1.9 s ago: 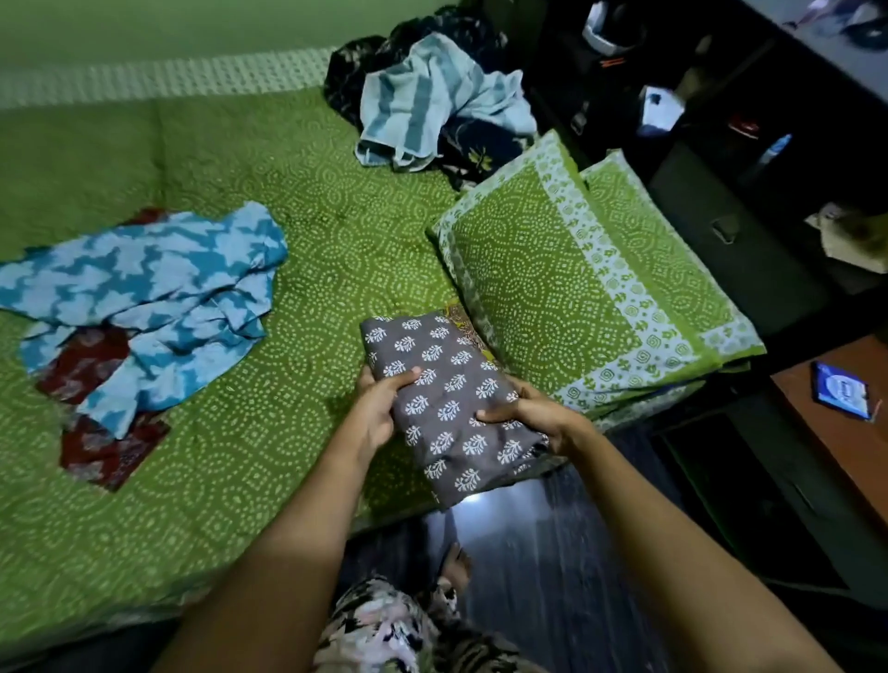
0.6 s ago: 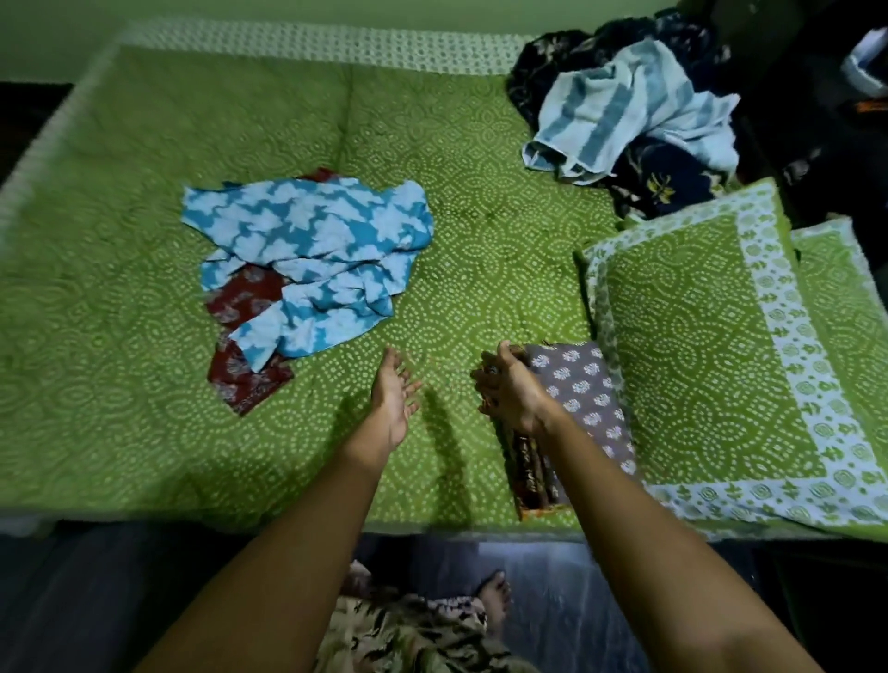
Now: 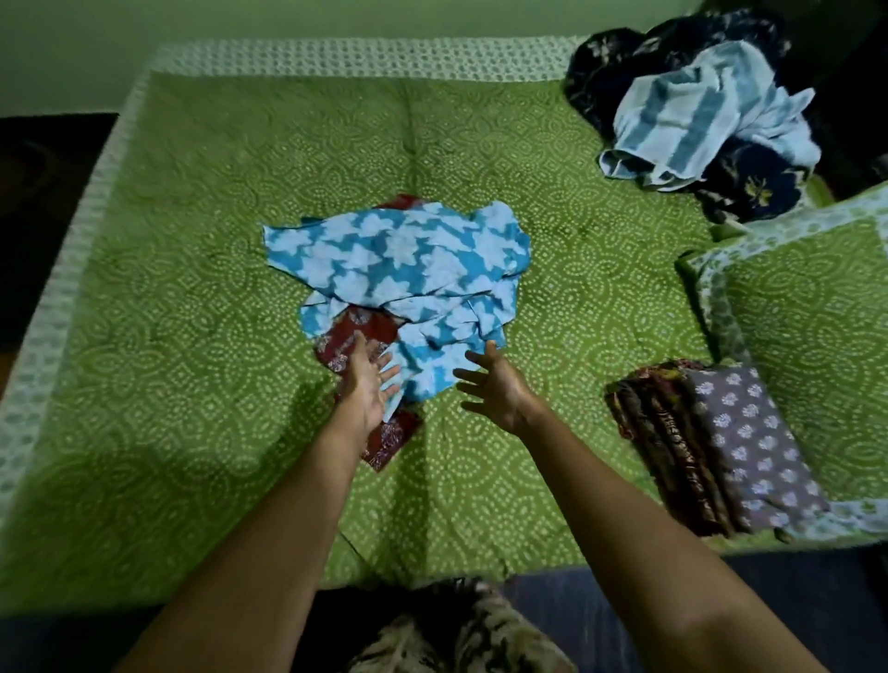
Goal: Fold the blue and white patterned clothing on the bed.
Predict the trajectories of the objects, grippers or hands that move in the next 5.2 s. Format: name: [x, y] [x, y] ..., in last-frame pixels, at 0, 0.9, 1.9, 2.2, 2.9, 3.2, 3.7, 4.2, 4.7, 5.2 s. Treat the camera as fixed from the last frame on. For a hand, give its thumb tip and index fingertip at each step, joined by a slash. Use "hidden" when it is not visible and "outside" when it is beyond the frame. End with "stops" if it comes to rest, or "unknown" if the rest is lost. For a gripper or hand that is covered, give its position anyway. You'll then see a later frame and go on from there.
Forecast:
blue and white floral garment: [413, 282] [409, 281] [410, 276] [397, 273] [351, 205] [316, 173] [357, 137] [367, 164] [343, 175] [349, 190]
left hand: [359, 334]/[380, 340] [371, 279]/[382, 295] [367, 232]/[370, 238] [329, 153]/[334, 163] outside outside/[187, 59] [263, 85]/[310, 162] outside outside outside
right hand: [487, 342]/[462, 356] [432, 284]/[438, 292] [413, 244]/[411, 246] [378, 155]/[385, 170] outside outside outside outside outside outside

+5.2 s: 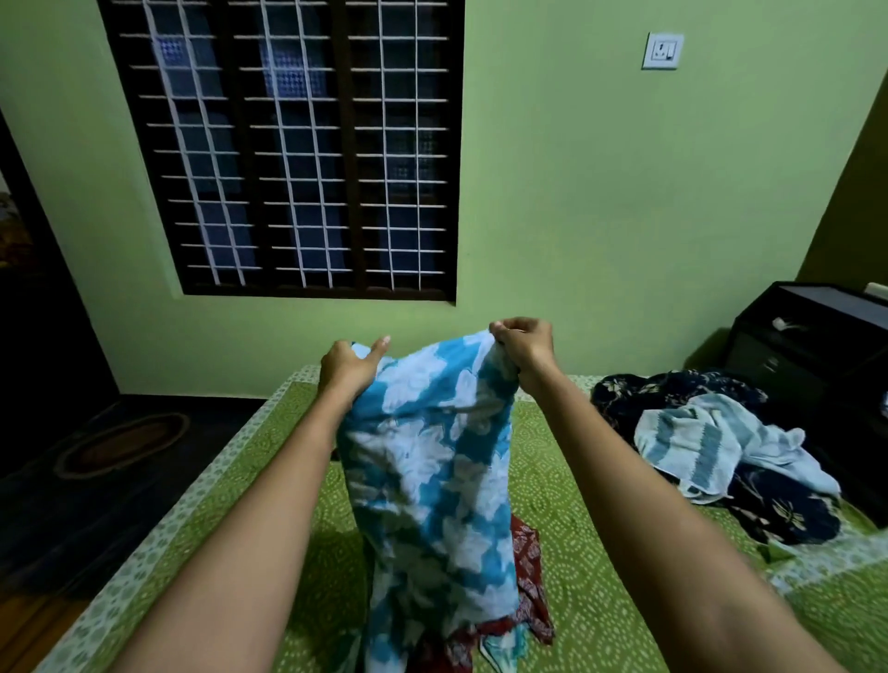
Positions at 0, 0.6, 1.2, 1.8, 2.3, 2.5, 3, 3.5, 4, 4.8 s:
blue and white floral garment: [430, 486] [434, 507] [425, 495] [429, 488] [451, 499] [471, 496] [463, 503] [444, 457] [508, 502] [479, 465]
left hand: [384, 340]/[347, 349] [375, 370]/[388, 392] [378, 358]/[383, 359] [378, 350]/[364, 361] [430, 353]/[394, 331] [465, 368]/[448, 367] [442, 329]/[446, 323] [418, 323]/[387, 315] [415, 334]/[417, 373] [446, 331]/[436, 283]
right hand: [490, 325]/[492, 331] [482, 378]/[491, 362] [481, 359]/[519, 328] [499, 369]/[509, 360] [474, 343]/[483, 351] [466, 336]/[464, 335] [496, 321]/[491, 347] [493, 352]/[499, 348] [535, 347]/[518, 345] [567, 337]/[577, 319]

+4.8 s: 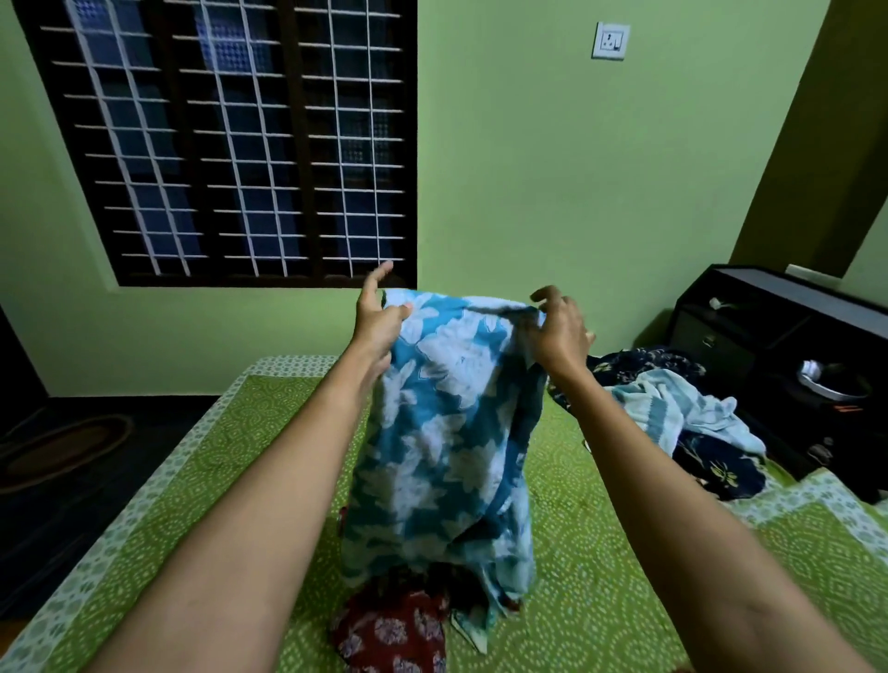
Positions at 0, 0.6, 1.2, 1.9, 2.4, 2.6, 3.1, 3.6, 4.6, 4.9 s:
blue and white floral garment: [447, 444] [380, 458] [419, 455] [389, 453] [411, 487] [429, 490] [399, 479] [441, 471] [393, 442] [387, 446]
left hand: [410, 313]/[398, 264] [357, 285]/[317, 250] [332, 318]/[316, 291] [339, 304]/[344, 277] [314, 313]/[323, 304] [331, 308]/[339, 292] [406, 303]/[410, 283] [410, 398]/[394, 381] [371, 300]/[422, 336] unknown
right hand: [527, 316]/[536, 298] [467, 359]/[463, 366] [477, 340]/[497, 333] [434, 408]/[445, 351] [453, 372]/[480, 359] [467, 361]/[492, 357] [421, 367]/[409, 367] [438, 331]/[455, 345] [451, 362]/[461, 377] [489, 312]/[439, 379]

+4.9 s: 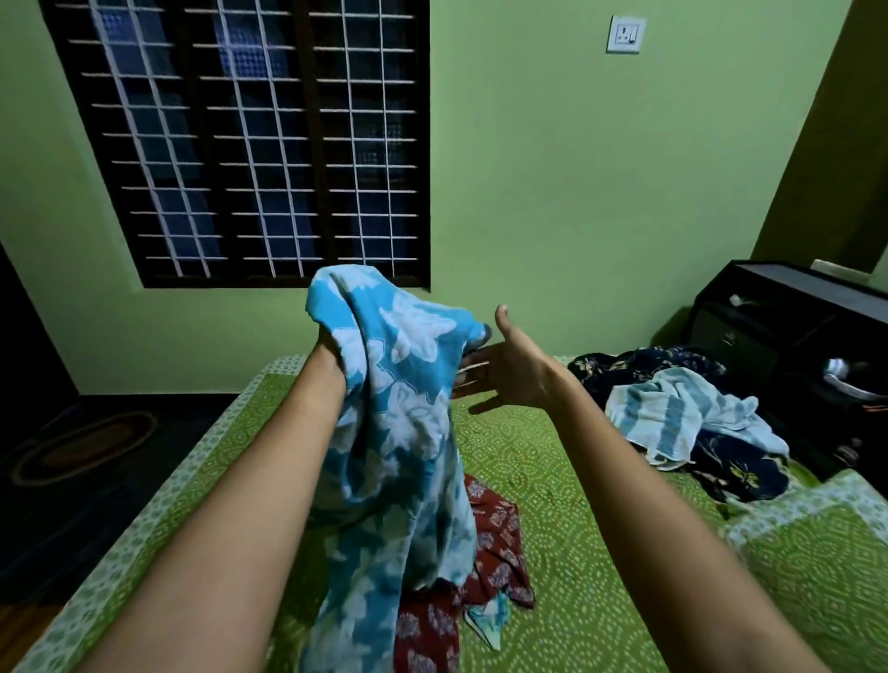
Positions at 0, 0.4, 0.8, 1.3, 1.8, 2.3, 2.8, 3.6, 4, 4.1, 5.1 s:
blue and white floral garment: [400, 440] [394, 444] [433, 455] [462, 454] [468, 463] [498, 494] [442, 463] [568, 477] [620, 535] [623, 547] [627, 520]
right hand: [500, 309]/[451, 375] [469, 288]/[437, 319] [485, 319]/[486, 316] [500, 331]/[519, 323] [517, 306]/[523, 305] [452, 333]/[431, 322] [530, 393]/[531, 369] [667, 356]/[678, 349] [765, 407]/[762, 398] [770, 426]/[759, 411] [723, 597]/[711, 576]

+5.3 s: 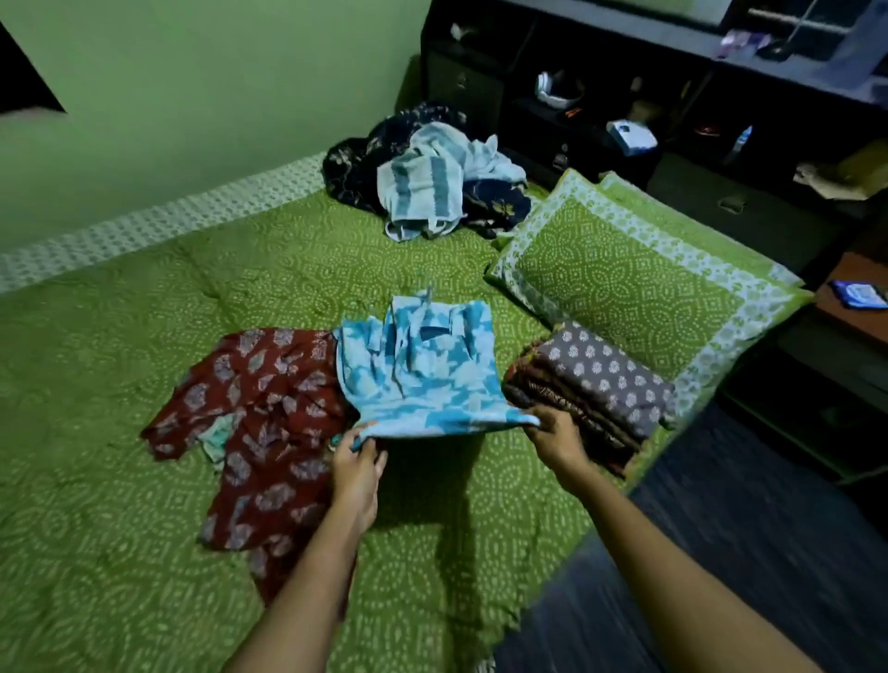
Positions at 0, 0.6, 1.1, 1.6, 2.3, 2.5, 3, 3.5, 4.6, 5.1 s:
blue and white floral garment: [423, 372] [438, 496] [436, 510] [438, 482] [436, 446] [434, 446] [434, 458] [434, 445] [432, 453] [438, 463]
left hand: [371, 443]/[372, 425] [373, 662]/[397, 645] [401, 655]/[406, 616] [458, 511]/[462, 504] [491, 465]/[483, 465] [499, 468]/[495, 478] [473, 469]/[468, 459] [421, 418]/[409, 411] [420, 434]/[423, 426] [448, 445]/[461, 467]
right hand: [524, 429]/[510, 421] [553, 643]/[528, 628] [512, 644]/[509, 610] [493, 473]/[491, 467] [475, 415]/[480, 418] [501, 418]/[506, 406] [489, 441]/[482, 419] [441, 430]/[435, 410] [451, 393]/[458, 395] [484, 446]/[482, 439]

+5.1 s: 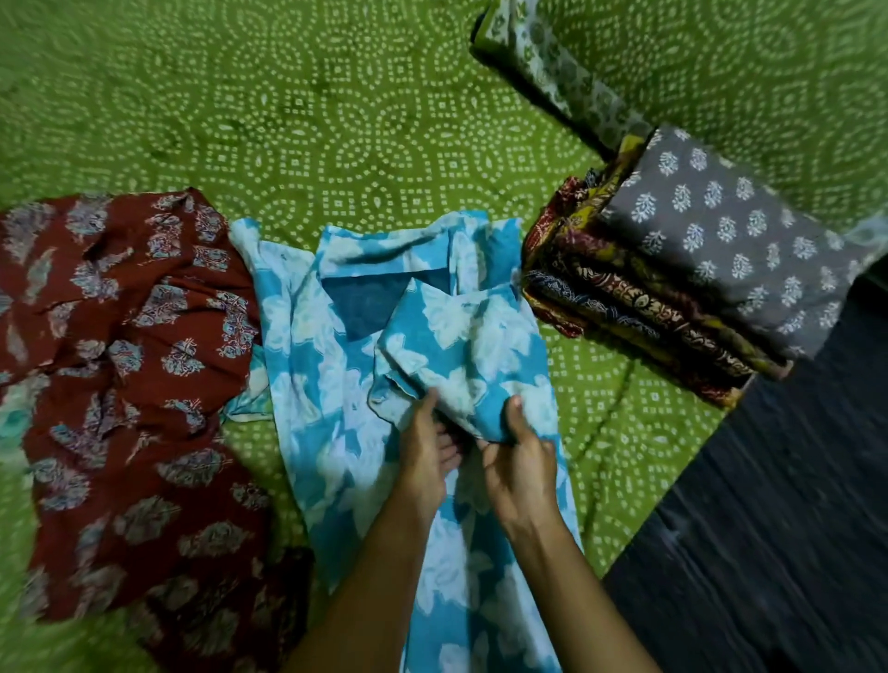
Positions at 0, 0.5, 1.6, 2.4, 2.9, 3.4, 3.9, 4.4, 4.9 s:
blue and white floral garment: [423, 430] [432, 449] [423, 458] [424, 454] [420, 483] [442, 479] [446, 484] [457, 477] [481, 491]
left hand: [436, 392]/[461, 417] [473, 434]/[443, 412] [403, 452]/[402, 428] [300, 400]/[316, 397] [394, 391]/[390, 357] [483, 509]/[506, 492] [501, 459]/[487, 450] [523, 468]/[512, 450] [565, 512]/[564, 491]
right hand: [503, 397]/[497, 379] [519, 431]/[555, 418] [443, 479]/[450, 422] [366, 445]/[364, 435] [473, 410]/[453, 409] [479, 452]/[517, 423] [554, 482]/[541, 474] [559, 458]/[555, 456] [628, 479]/[631, 468]

